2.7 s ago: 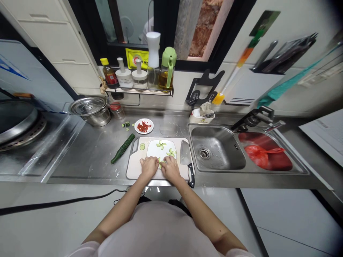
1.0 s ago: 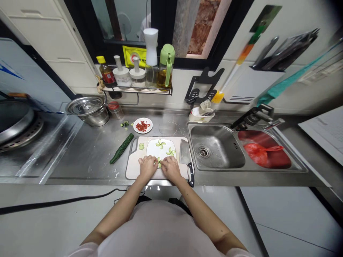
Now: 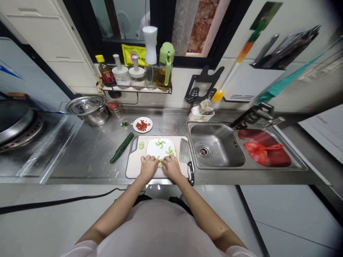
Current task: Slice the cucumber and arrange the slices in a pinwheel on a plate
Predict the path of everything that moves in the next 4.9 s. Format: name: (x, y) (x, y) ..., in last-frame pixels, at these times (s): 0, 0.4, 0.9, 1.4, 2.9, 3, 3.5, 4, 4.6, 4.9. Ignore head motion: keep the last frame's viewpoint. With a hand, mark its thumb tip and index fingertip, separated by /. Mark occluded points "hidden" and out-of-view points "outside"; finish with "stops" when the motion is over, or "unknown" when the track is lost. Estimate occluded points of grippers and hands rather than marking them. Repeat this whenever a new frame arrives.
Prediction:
thin cucumber slice: (141, 146) (141, 146) (141, 146) (141, 146) (141, 146) (141, 146) (156, 152) (155, 153) stops
left hand: (158, 162)/(159, 164) (158, 162)/(159, 165) (157, 162)/(158, 163) (146, 154)/(148, 153) (141, 147)/(140, 145) (140, 147)/(141, 145) (153, 151)/(153, 149) stops
right hand: (164, 164)/(161, 163) (164, 164)/(161, 163) (165, 162)/(162, 161) (169, 158)/(165, 157) (168, 161)/(164, 159) (168, 160)/(165, 158) (163, 151)/(161, 151) (164, 155)/(160, 155) (163, 163)/(158, 162) (163, 164)/(158, 163)

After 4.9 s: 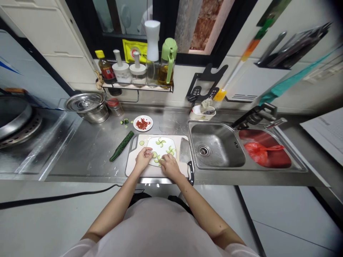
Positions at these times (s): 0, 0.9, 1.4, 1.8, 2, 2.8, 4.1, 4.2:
thin cucumber slice: (154, 153) (154, 156) (155, 155) (154, 152) (154, 149) (154, 144) (151, 147) (151, 147)
right hand: (163, 163)/(158, 162) (162, 162)/(158, 162) (162, 153)/(158, 152) (157, 149)/(156, 151) (158, 147)/(155, 148) (156, 147)/(154, 146) (153, 149)/(152, 150) (153, 148)/(152, 150)

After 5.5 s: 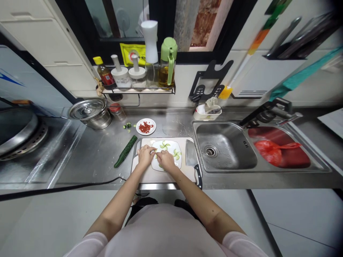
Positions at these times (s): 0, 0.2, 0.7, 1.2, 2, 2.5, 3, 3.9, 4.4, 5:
thin cucumber slice: (145, 147) (145, 147) (145, 147) (145, 147) (146, 147) (146, 147) (150, 144) (160, 149) stops
left hand: (155, 151)/(156, 150) (154, 152)/(156, 150) (150, 149)/(150, 145) (145, 147)/(142, 146) (146, 148)/(145, 145) (146, 149)/(145, 146) (151, 145)/(149, 144) (155, 146)/(159, 156) (161, 154)/(159, 157) (161, 154)/(159, 154)
right hand: (158, 156)/(156, 155) (158, 156)/(157, 155) (160, 153)/(158, 152) (177, 154)/(174, 153) (175, 159)/(172, 157) (175, 160)/(171, 159) (174, 156)/(170, 155) (165, 149)/(161, 149) (164, 155)/(160, 153) (163, 154)/(160, 153)

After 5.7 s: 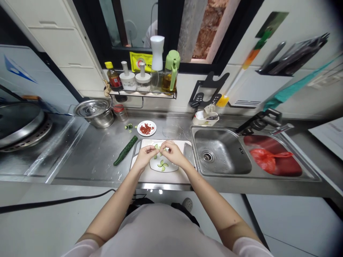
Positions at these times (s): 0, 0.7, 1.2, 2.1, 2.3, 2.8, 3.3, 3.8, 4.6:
left hand: (160, 150)/(158, 150) (157, 152)/(154, 146) (153, 153)/(153, 152) (151, 152)/(152, 152) (152, 152)/(152, 151) (154, 152)/(153, 152) (154, 152)/(152, 152) (154, 152)/(152, 152) (160, 163)/(160, 163)
right hand: (161, 149)/(161, 152) (158, 151)/(157, 152) (157, 152)/(156, 152) (157, 151)/(156, 152) (157, 151)/(156, 152) (159, 151)/(159, 152) (160, 153)/(161, 154) (163, 163)/(165, 163) (163, 164)/(165, 163)

